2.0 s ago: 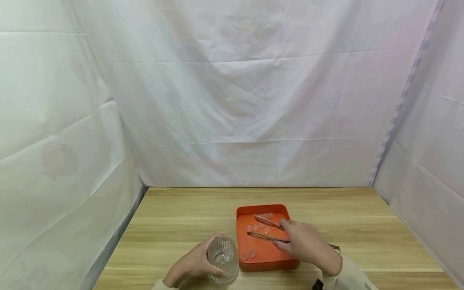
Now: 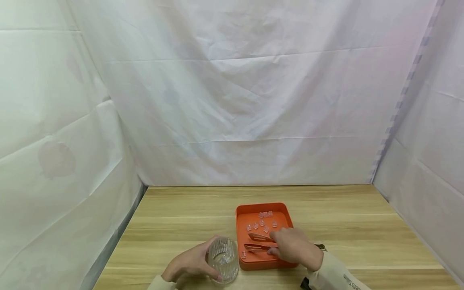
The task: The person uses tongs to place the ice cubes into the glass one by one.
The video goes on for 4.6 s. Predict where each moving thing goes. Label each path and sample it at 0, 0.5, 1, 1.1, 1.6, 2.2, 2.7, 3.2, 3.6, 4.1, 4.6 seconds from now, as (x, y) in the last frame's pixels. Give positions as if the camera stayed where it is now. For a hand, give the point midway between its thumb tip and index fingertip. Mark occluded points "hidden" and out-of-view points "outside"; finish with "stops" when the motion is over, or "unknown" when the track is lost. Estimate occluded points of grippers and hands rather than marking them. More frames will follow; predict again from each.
metal tongs: (274, 244) (273, 246) (272, 242) (272, 239) (274, 225) (276, 220) (276, 220) (275, 221) (273, 221) (267, 224) (259, 230)
clear ice cube: (252, 249) (251, 245) (250, 240) (250, 235) (253, 216) (253, 208) (253, 208) (251, 209) (248, 209) (242, 212) (231, 221)
right hand: (272, 254) (272, 254) (271, 251) (270, 248) (273, 234) (275, 227) (275, 228) (274, 229) (271, 229) (261, 228) (256, 239)

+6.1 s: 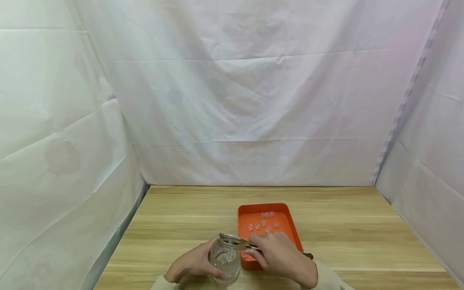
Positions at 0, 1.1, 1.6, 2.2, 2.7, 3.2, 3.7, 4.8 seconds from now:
metal tongs: (253, 246) (254, 246) (258, 244) (270, 235) (277, 235) (278, 239) (274, 244) (270, 245)
right hand: (250, 255) (252, 256) (254, 253) (265, 241) (274, 244) (274, 247) (271, 251) (268, 254)

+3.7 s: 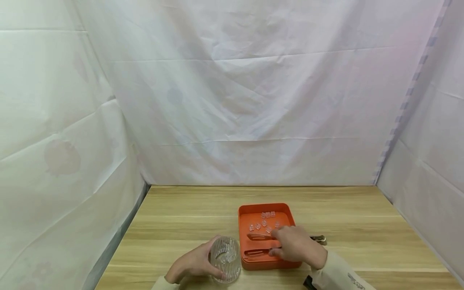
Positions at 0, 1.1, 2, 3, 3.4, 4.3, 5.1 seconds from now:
metal tongs: (275, 244) (271, 246) (276, 231) (276, 229) (276, 229) (275, 230) (270, 234)
clear ice cube: (246, 255) (245, 248) (249, 225) (248, 220) (247, 221) (245, 221) (239, 225)
right hand: (271, 252) (269, 255) (274, 239) (275, 238) (274, 238) (273, 240) (269, 243)

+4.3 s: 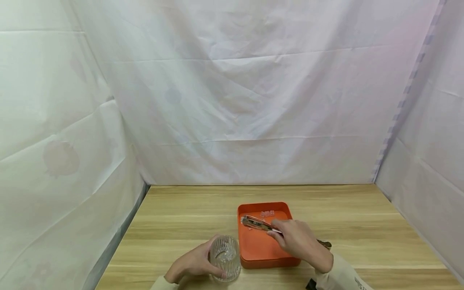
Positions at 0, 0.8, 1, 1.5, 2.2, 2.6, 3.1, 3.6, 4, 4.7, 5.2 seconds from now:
metal tongs: (274, 229) (269, 233) (267, 233) (262, 235) (257, 239) (257, 242) (257, 244) (256, 245) (255, 245) (257, 244) (263, 243)
clear ice cube: (244, 220) (238, 224) (236, 225) (230, 228) (224, 235) (223, 237) (222, 239) (223, 240) (223, 242) hidden hidden
right hand: (272, 238) (268, 241) (266, 242) (260, 245) (257, 249) (256, 251) (256, 253) (256, 254) (254, 255) (253, 253) (258, 252)

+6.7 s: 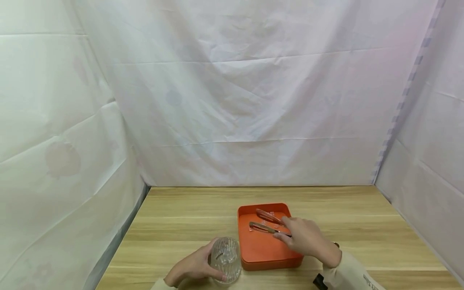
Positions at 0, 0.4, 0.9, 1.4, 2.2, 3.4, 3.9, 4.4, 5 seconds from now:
metal tongs: (280, 228) (283, 225) (280, 228) (280, 225) (276, 226) (270, 230) (274, 230) (276, 230) (277, 229)
right hand: (278, 236) (282, 234) (279, 237) (279, 236) (274, 237) (269, 237) (271, 237) (274, 238) (277, 237)

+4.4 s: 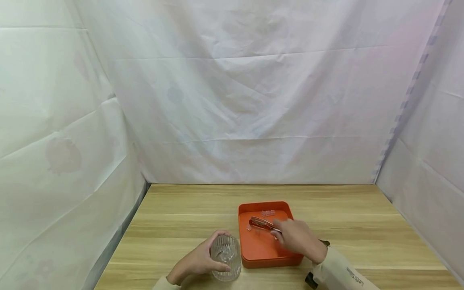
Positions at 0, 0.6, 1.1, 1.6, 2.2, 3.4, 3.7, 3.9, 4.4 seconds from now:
metal tongs: (277, 229) (278, 228) (278, 228) (278, 227) (279, 226) (263, 229) (258, 235) (255, 237) (253, 240)
clear ice cube: (254, 222) (256, 220) (255, 220) (254, 219) (253, 216) (234, 221) (228, 228) (225, 231) (224, 236)
right hand: (275, 236) (278, 236) (277, 236) (277, 236) (278, 235) (260, 239) (255, 244) (253, 247) (251, 249)

